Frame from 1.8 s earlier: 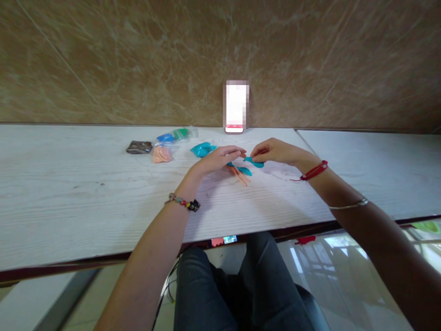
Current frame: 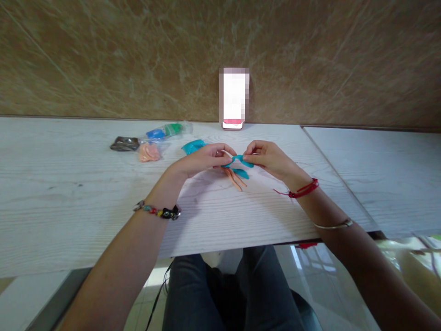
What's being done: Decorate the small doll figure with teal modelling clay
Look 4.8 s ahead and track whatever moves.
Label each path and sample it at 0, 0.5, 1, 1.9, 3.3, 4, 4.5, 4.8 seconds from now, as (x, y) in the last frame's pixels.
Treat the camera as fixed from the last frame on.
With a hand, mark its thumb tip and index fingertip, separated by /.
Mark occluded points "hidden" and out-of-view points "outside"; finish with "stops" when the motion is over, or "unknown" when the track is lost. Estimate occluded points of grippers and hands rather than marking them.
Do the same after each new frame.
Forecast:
flat teal clay strip: (241, 160) (240, 160) (237, 171) (237, 173) (238, 164) (236, 174) (232, 180) (231, 180)
left hand: (234, 161)/(234, 158) (229, 163)/(226, 163) (227, 166)/(226, 163) (227, 169)/(224, 163) (225, 158)/(227, 158) (225, 165)/(223, 162) (225, 167)/(223, 165) (225, 166)/(225, 165)
right hand: (240, 159)/(249, 156) (240, 161)/(247, 159) (242, 176)/(243, 172) (244, 177)/(243, 176) (243, 164)/(240, 159) (240, 178)/(241, 174) (235, 184)/(231, 182) (237, 177)/(234, 178)

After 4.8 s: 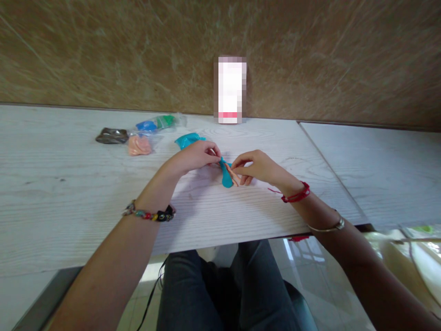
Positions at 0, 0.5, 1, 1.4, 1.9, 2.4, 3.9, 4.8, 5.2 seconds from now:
flat teal clay strip: (226, 176) (227, 170) (227, 161) (222, 169) (216, 172) (218, 173) stops
left hand: (220, 161)/(220, 160) (226, 154)/(226, 153) (227, 167)/(226, 165) (222, 178)/(221, 175) (217, 182)/(214, 177) (220, 180)/(218, 178) (222, 180)/(219, 178) (223, 176)/(219, 177) (222, 179)/(217, 181)
right hand: (232, 172)/(230, 173) (227, 160)/(229, 164) (231, 152)/(235, 156) (228, 160)/(229, 154) (223, 160)/(219, 159) (224, 160)/(217, 161) (224, 161)/(219, 165) (225, 156)/(222, 157) (223, 158)/(223, 160)

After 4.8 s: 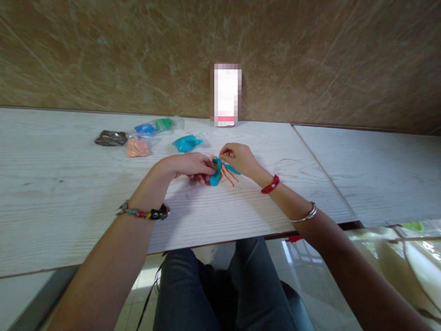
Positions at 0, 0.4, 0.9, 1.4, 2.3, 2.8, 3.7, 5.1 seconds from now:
left hand: (219, 176)/(215, 178) (218, 179)/(214, 181) (218, 184)/(208, 183) (223, 176)/(214, 177) (216, 182)/(215, 182) (216, 181)/(214, 181) (205, 181)/(197, 182) (212, 185)/(204, 183)
right hand: (221, 157)/(219, 159) (219, 160)/(219, 161) (218, 160)/(219, 162) (220, 159)/(220, 163) (220, 165)/(219, 167) (221, 165)/(221, 167) (226, 163)/(218, 168) (226, 160)/(213, 161)

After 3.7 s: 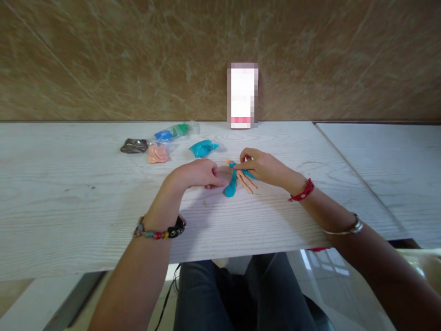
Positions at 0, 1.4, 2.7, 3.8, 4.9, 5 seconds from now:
flat teal clay strip: (232, 183) (232, 183) (233, 167) (229, 170) stops
left hand: (223, 187)/(215, 188) (229, 191)/(222, 189) (223, 166)/(226, 166) (229, 180)/(228, 178) (231, 161)/(230, 163) (234, 163)/(234, 164)
right hand: (243, 167)/(235, 173) (243, 165)/(230, 165) (242, 171)/(234, 169) (239, 171)/(233, 174) (241, 168)/(235, 163) (240, 166)/(235, 161)

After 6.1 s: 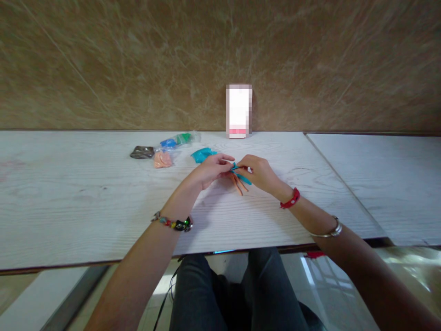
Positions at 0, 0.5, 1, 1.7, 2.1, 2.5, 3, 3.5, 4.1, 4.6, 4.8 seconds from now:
flat teal clay strip: (234, 168) (237, 165) (238, 167) (235, 162) (220, 151) (219, 157) (214, 147) hidden hidden hidden hidden
small teal clay bit: hidden hidden hidden hidden (248, 151) (253, 163) hidden hidden (248, 165) (249, 168) (252, 167)
left hand: (233, 166)/(236, 162) (239, 165)/(236, 166) (238, 164)/(236, 169) (236, 159)/(234, 164) (215, 148)/(217, 147) (225, 158)/(222, 163) (213, 144)/(214, 142) (206, 149)/(210, 153) (204, 148)/(212, 146) (225, 162)/(230, 161) (227, 163)/(233, 162)
right hand: (236, 171)/(235, 174) (240, 167)/(239, 170) (237, 169)/(237, 170) (242, 163)/(241, 170) (248, 150)/(244, 147) (248, 167)/(248, 169) (250, 165)/(248, 168) (252, 165)/(246, 166) (251, 167)/(244, 162) (253, 168)/(247, 170) (254, 167)/(249, 168)

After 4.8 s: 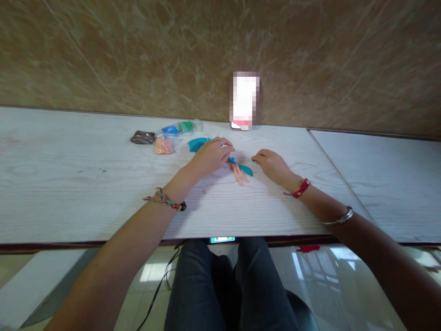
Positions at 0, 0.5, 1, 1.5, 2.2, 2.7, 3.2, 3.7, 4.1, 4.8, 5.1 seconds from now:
small teal clay bit: (254, 160) (254, 159) (256, 164) (258, 168) (262, 164) (261, 161) (257, 159) (258, 169) (259, 164) (256, 161) (254, 165)
right hand: (255, 160)/(250, 161) (268, 164)/(252, 158) (275, 173)/(253, 172) (260, 168)/(251, 167) (263, 165)/(259, 168) (259, 162)/(254, 163) (260, 172)/(253, 158) (262, 181)/(251, 167) (263, 180)/(254, 162) (261, 177)/(252, 161) (258, 174)/(250, 165)

